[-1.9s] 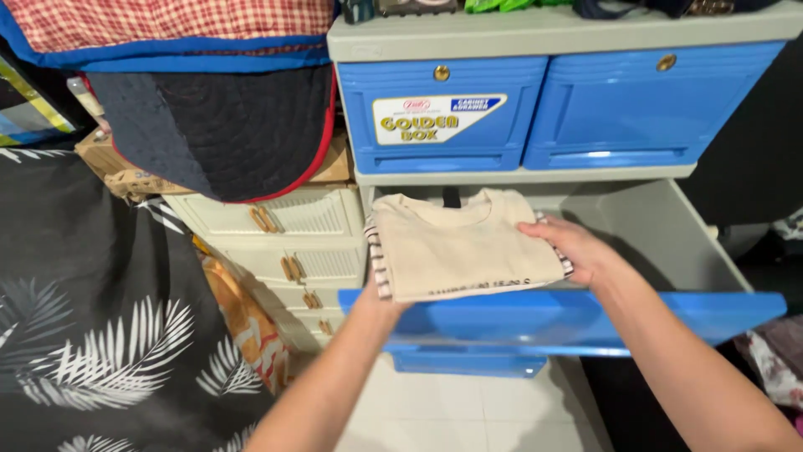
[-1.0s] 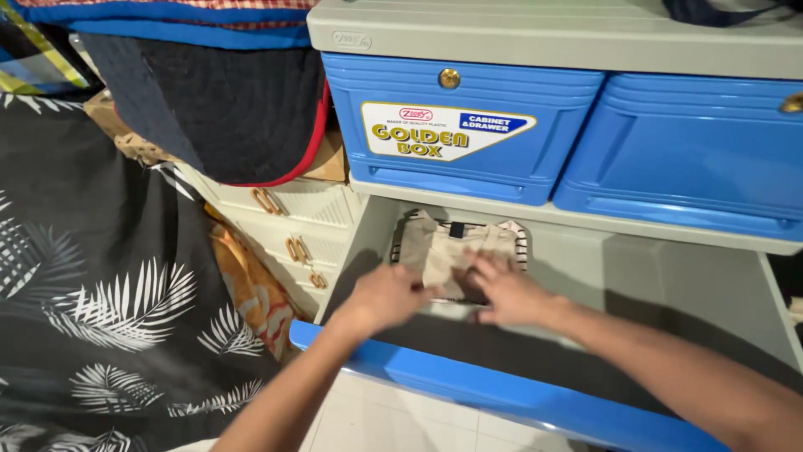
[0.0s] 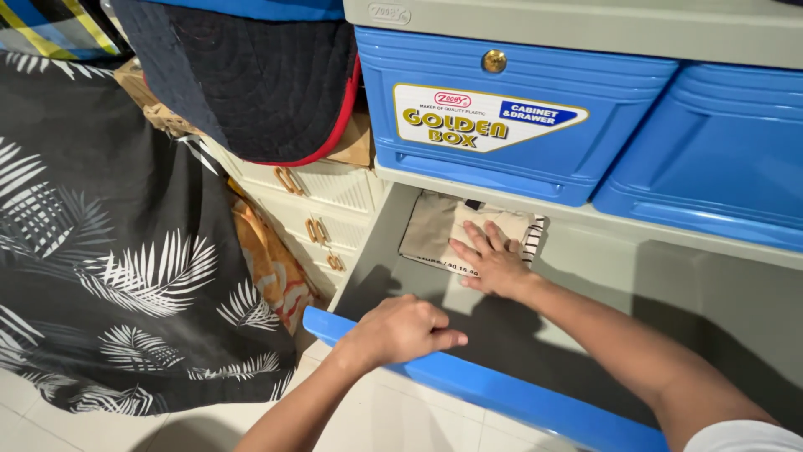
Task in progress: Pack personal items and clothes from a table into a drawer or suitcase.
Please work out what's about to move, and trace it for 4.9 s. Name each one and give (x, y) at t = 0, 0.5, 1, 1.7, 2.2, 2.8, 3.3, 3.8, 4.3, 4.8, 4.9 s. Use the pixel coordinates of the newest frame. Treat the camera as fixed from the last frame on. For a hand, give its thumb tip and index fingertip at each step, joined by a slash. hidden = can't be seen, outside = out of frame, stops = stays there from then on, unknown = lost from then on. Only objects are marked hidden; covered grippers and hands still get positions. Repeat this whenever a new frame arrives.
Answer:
folded cream and striped shirts: (468, 236) (477, 260) stops
wide plastic drawer with blue front: (577, 333) (587, 324) (591, 330) (627, 357) stops
left hand: (463, 343)/(430, 343) (403, 233)/(396, 185) (368, 242)/(371, 210) (104, 393)/(96, 378) outside outside outside outside outside outside outside
right hand: (463, 281)/(454, 240) (469, 382)/(460, 359) (481, 416)/(473, 385) (146, 424)/(132, 385) outside outside outside outside outside outside outside

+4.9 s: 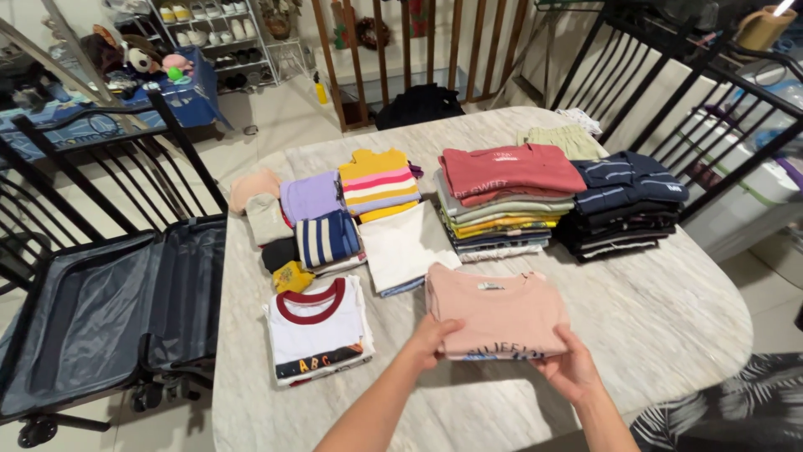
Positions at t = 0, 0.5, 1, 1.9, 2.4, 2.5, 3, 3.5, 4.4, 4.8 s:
folded pink shirt with black lettering: (497, 314) (506, 338) (509, 400) outside hidden hidden hidden hidden hidden hidden
left hand: (463, 323)/(462, 309) (456, 339)/(466, 332) (462, 361)/(475, 354) outside unknown
right hand: (564, 325)/(543, 320) (574, 344)/(552, 339) (575, 420)/(556, 412) unknown

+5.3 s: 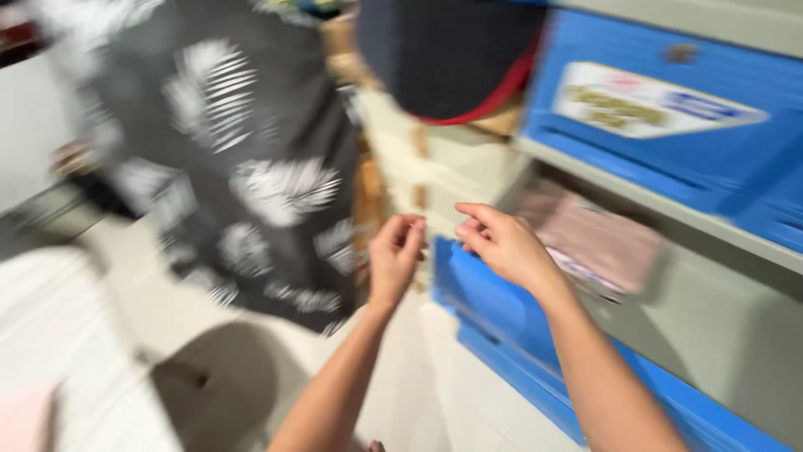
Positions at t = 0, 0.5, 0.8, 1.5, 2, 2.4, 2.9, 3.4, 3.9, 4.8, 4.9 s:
folded pink shirt with white label: (25, 424) (25, 424) (25, 424) (25, 424) outside outside outside (4, 394) (70, 378) (419, 201) (479, 201)
left hand: (423, 224)/(425, 224) (223, 362)/(228, 357) outside outside outside outside outside outside (7, 435)/outside (351, 194)/(352, 172) (407, 184)/(406, 161)
right hand: (457, 237)/(456, 214) (257, 328)/(253, 311) (180, 400)/(177, 382) (46, 413)/(50, 391) outside outside/(1, 409) outside (22, 348)/(23, 352) (98, 329)/(100, 327) (467, 178)/(460, 163) (533, 187)/(526, 169)

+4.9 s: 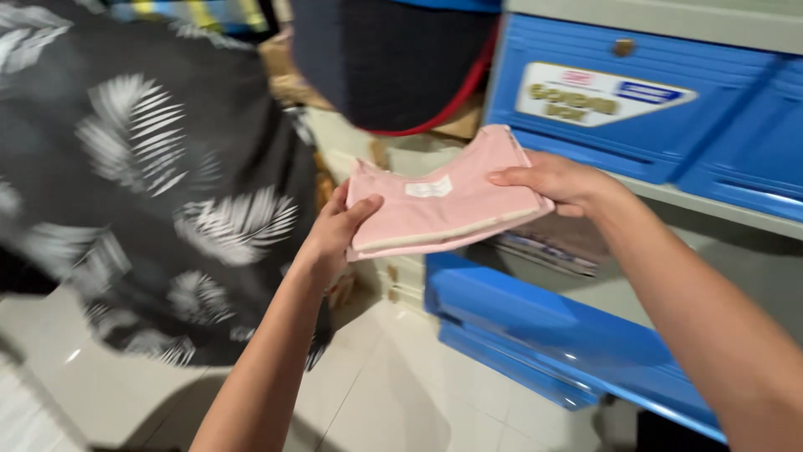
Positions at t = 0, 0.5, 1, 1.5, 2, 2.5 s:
folded pink shirt with white label: (445, 201) (582, 222) (568, 207) (557, 201) (552, 210) (586, 213)
left hand: (375, 197)/(366, 175) (533, 198)/(517, 180) (517, 177)/(496, 153) (537, 197)/(527, 182) (508, 216)/(529, 213) (433, 226)/(431, 222)
right hand: (491, 180)/(479, 165) (627, 230)/(607, 230) (605, 210)/(607, 197) (570, 218)/(588, 190) (559, 222)/(575, 199) (445, 206)/(447, 199)

